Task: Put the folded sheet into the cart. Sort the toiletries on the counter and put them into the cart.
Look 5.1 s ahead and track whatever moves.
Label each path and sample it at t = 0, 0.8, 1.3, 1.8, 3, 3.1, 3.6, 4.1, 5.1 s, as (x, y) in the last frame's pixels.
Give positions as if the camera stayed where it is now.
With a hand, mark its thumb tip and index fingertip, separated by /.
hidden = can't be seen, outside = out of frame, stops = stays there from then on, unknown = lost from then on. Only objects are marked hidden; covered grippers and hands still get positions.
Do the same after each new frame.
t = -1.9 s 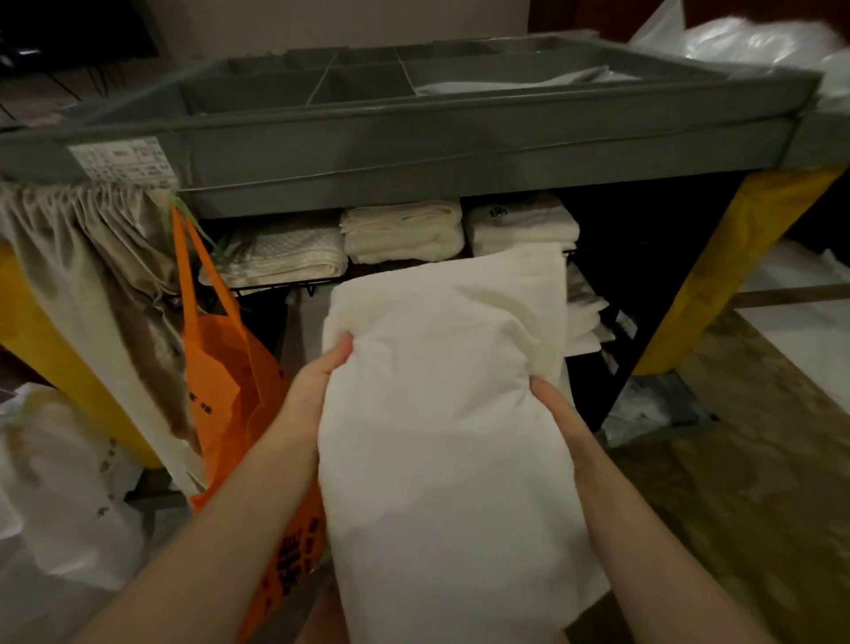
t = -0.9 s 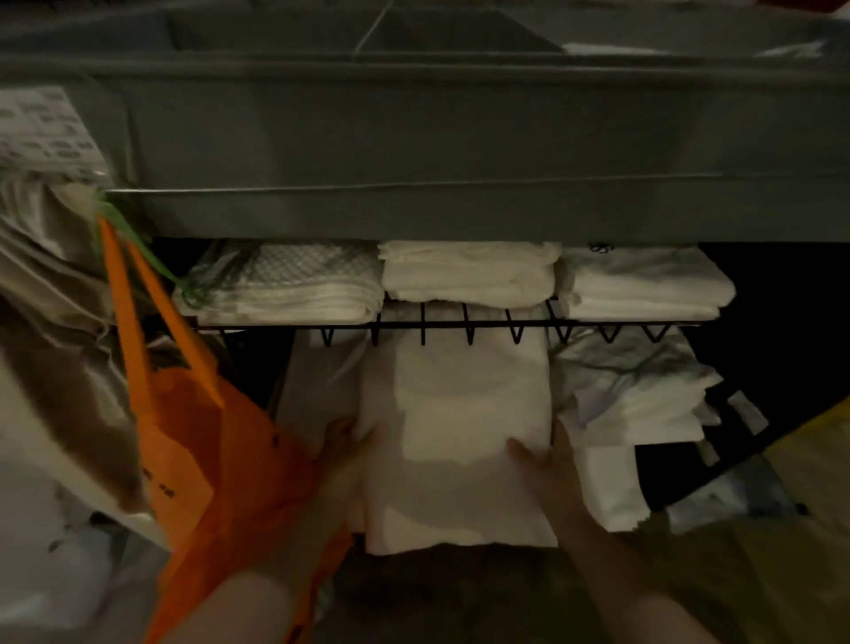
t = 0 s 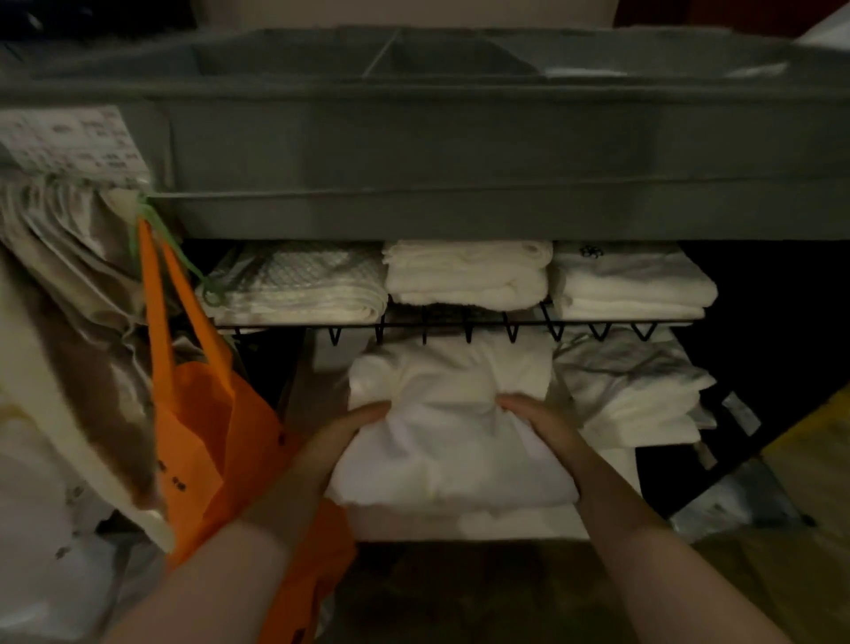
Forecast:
folded white sheet: (452, 422) (449, 392) (456, 391) (469, 399) (848, 154) (848, 154) hidden hidden hidden
left hand: (395, 393)/(392, 393) (392, 381)/(367, 397) (395, 410)/(364, 402) (388, 465)/(398, 451) (603, 272)/(593, 235) (704, 164)/(700, 132) outside outside outside
right hand: (495, 397)/(492, 402) (488, 364)/(513, 371) (499, 403)/(538, 383) (551, 448)/(551, 447) outside outside unknown

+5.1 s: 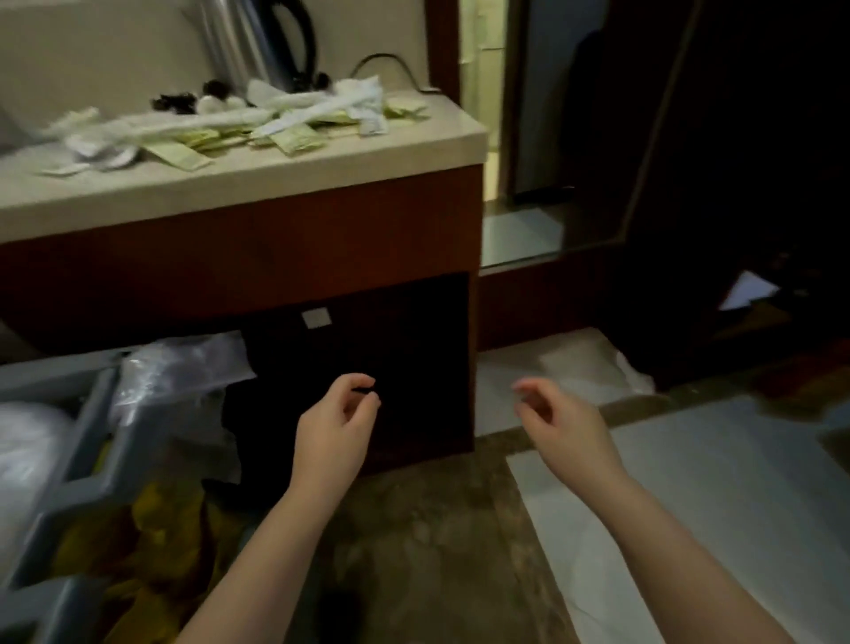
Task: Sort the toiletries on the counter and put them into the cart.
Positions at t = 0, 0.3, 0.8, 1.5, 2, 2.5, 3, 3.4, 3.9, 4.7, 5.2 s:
long narrow white packet: (312, 113) (312, 113) (312, 113) (339, 121) (341, 117) (321, 80) (333, 51) (407, 73) (404, 83) (278, 86) (54, 333)
white packet with gold logo: hidden hidden hidden hidden (369, 82) (393, 87) (394, 66) (395, 59) (396, 60) (352, 125) (172, 359)
wide white packet: hidden hidden hidden hidden (352, 66) (397, 67) (403, 44) (405, 30) (408, 33) (372, 87) (185, 306)
small yellow sachet: (297, 138) (297, 138) (297, 138) (322, 146) (312, 161) (298, 156) (307, 142) hidden hidden (331, 214) (171, 504)
left hand: (374, 392)/(376, 376) (270, 332)/(273, 321) (240, 125)/(226, 101) (333, 132)/(301, 106) (300, 126)/(305, 104) (284, 114)/(290, 121) (291, 96)/(298, 97) (365, 100)/(359, 94) (358, 117)/(349, 93) (332, 165)/(326, 162) (150, 427)/(146, 432)
right hand: (518, 401)/(506, 388) (343, 244)/(327, 235) (285, 113)/(277, 94) (338, 126)/(356, 87) (364, 121)/(385, 80) (391, 98)/(405, 67) (391, 91)/(410, 51) (397, 86)/(399, 81) (392, 88)/(399, 71) (344, 139)/(353, 126) (145, 399)/(165, 350)

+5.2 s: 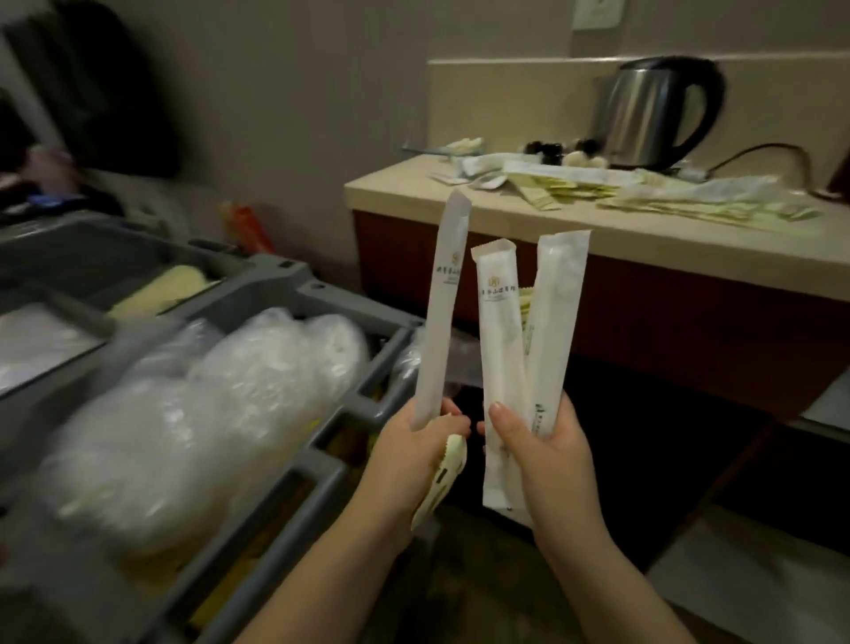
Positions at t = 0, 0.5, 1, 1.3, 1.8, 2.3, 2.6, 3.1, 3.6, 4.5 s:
long narrow white packet: (441, 312) (79, 568) outside outside outside outside outside outside (18, 201) outside
white packet with gold logo: (501, 372) outside outside outside outside outside outside outside outside outside
wide white packet: (552, 345) outside hidden outside outside outside outside outside outside outside
long yellow striped packet: (526, 312) (118, 611) outside outside outside outside hidden hidden hidden outside
small yellow sachet: (441, 481) outside outside outside outside outside outside outside outside outside
left hand: (468, 418)/(466, 421) outside outside outside outside outside outside outside (2, 228)/(18, 245) outside
right hand: (485, 399)/(518, 371) outside/(166, 633) outside outside outside outside outside outside outside outside

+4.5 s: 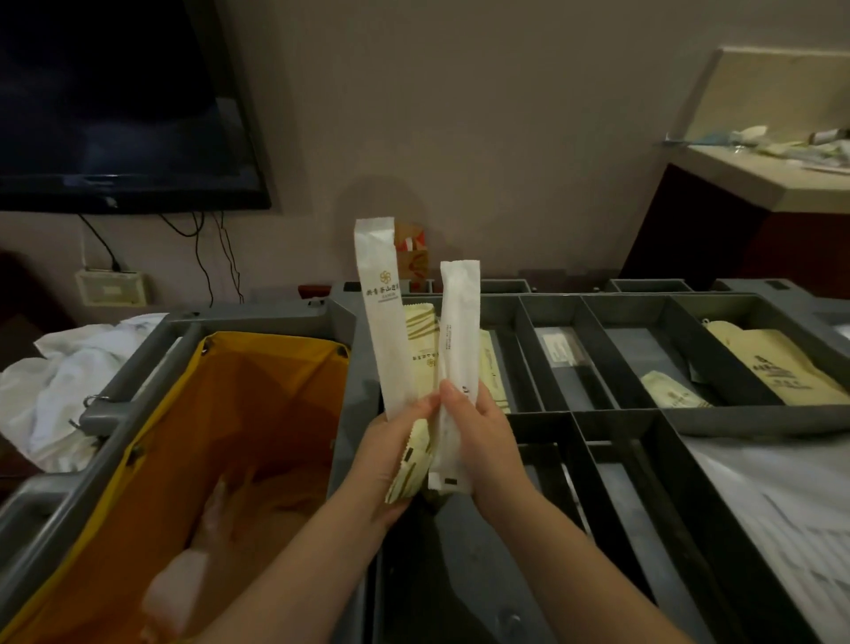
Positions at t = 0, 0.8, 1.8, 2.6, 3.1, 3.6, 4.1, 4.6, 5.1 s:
long narrow white packet: (386, 319) (254, 308) (311, 300) (357, 298) (370, 298) (370, 302) (422, 300) (520, 319) (432, 345)
wide white packet: (457, 372) (431, 357) (411, 363) (422, 348) (422, 348) (422, 348) (422, 348) (422, 348) hidden
long yellow striped packet: (422, 365) (335, 369) (375, 374) (404, 380) (444, 358) (512, 366) stops
small yellow sachet: (410, 462) (334, 414) (355, 425) (374, 436) (384, 438) (386, 439) (406, 459) (407, 461) (354, 424)
left hand: (448, 375)/(429, 393) (336, 363)/(326, 358) (368, 370)/(357, 365) (395, 369)/(374, 378) (407, 378)/(412, 384) (411, 380)/(414, 391) (409, 389)/(413, 394) (424, 396)/(417, 381) (372, 373)/(378, 378)
right hand: (441, 381)/(446, 371) (449, 331)/(434, 321) (433, 401)/(439, 405) (382, 391)/(391, 374) (447, 379)/(446, 355) (451, 375)/(445, 367) (382, 385)/(392, 367) (487, 336)/(488, 328) (431, 344)/(446, 323)

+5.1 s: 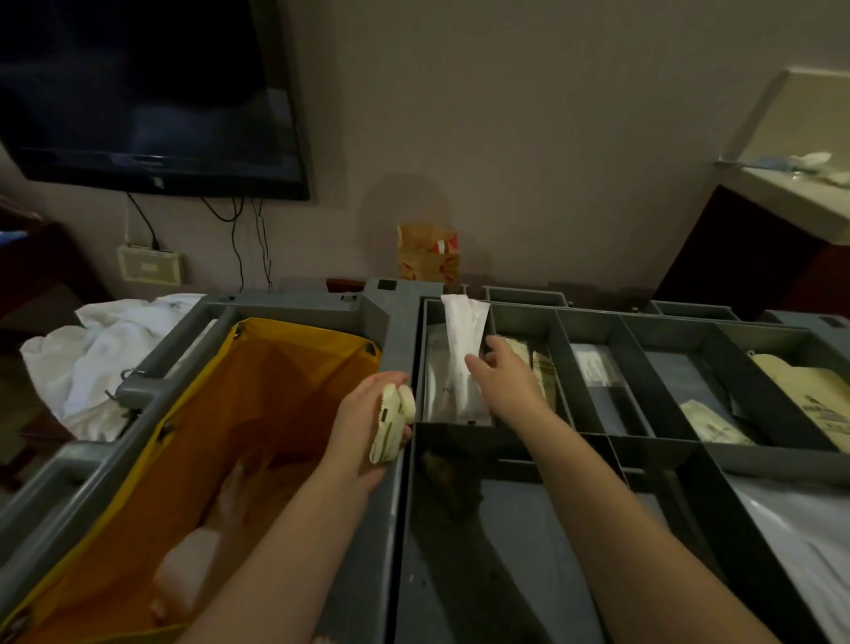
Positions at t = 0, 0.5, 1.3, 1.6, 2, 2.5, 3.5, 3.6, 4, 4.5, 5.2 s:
small yellow sachet: (386, 425) (399, 429) (442, 413) (521, 410) (651, 440) (693, 376) (680, 393) stops
small round soap: (406, 404) (415, 407) hidden hidden hidden (706, 483) (773, 470) (742, 482) (702, 544) (716, 560) hidden
left hand: (407, 375)/(412, 381) (416, 381)/(428, 384) (430, 394)/(446, 387) (520, 377)/(534, 388) (703, 438)/(703, 439) (652, 424)/(671, 442) (661, 437)/(677, 433) (617, 425)/(634, 422) (591, 423)/(608, 422) (686, 457)/(717, 473) outside
right hand: (466, 351)/(482, 331) (452, 358)/(460, 321) (412, 433)/(433, 396) (562, 412)/(558, 389) (772, 425)/(766, 434) (781, 392)/(768, 373) (713, 452)/(720, 446) (700, 468)/(694, 455) (677, 509)/(652, 493) outside outside

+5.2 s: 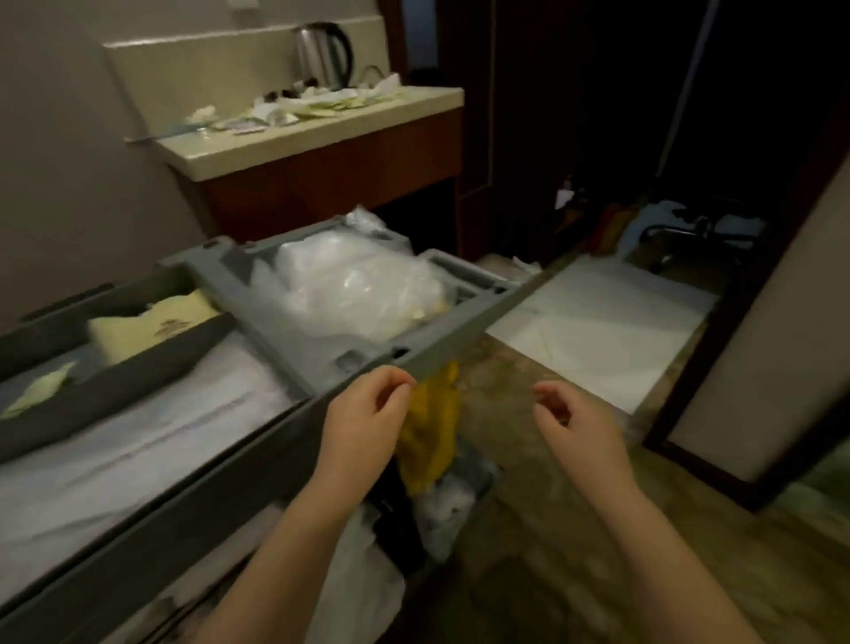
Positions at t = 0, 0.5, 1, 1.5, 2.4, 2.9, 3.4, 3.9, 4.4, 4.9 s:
flat white toiletry packet: hidden hidden hidden (327, 93) (327, 93) (318, 102) (317, 111) (327, 89) (347, 7) (418, 116)
bunch of white and yellow packets: hidden hidden hidden (371, 93) (371, 93) (361, 100) (360, 91) (355, 41) (363, 11) (411, 100)
left hand: (406, 381)/(420, 390) (582, 308)/(593, 305) (589, 178)/(595, 177) (478, 153)/(483, 148) (365, 80)/(362, 77) (364, 102)/(335, 88) (353, 102)/(332, 92) (344, 79)/(334, 74) (353, 10)/(351, 12) (419, 72)/(409, 93)
right hand: (532, 401)/(523, 382) (681, 255)/(670, 248) (642, 179)/(633, 177) (508, 130)/(501, 128) (376, 100)/(357, 79) (371, 106)/(348, 89) (365, 95)/(355, 85) (349, 49)/(349, 43) outside/(351, 10) (401, 81)/(394, 99)

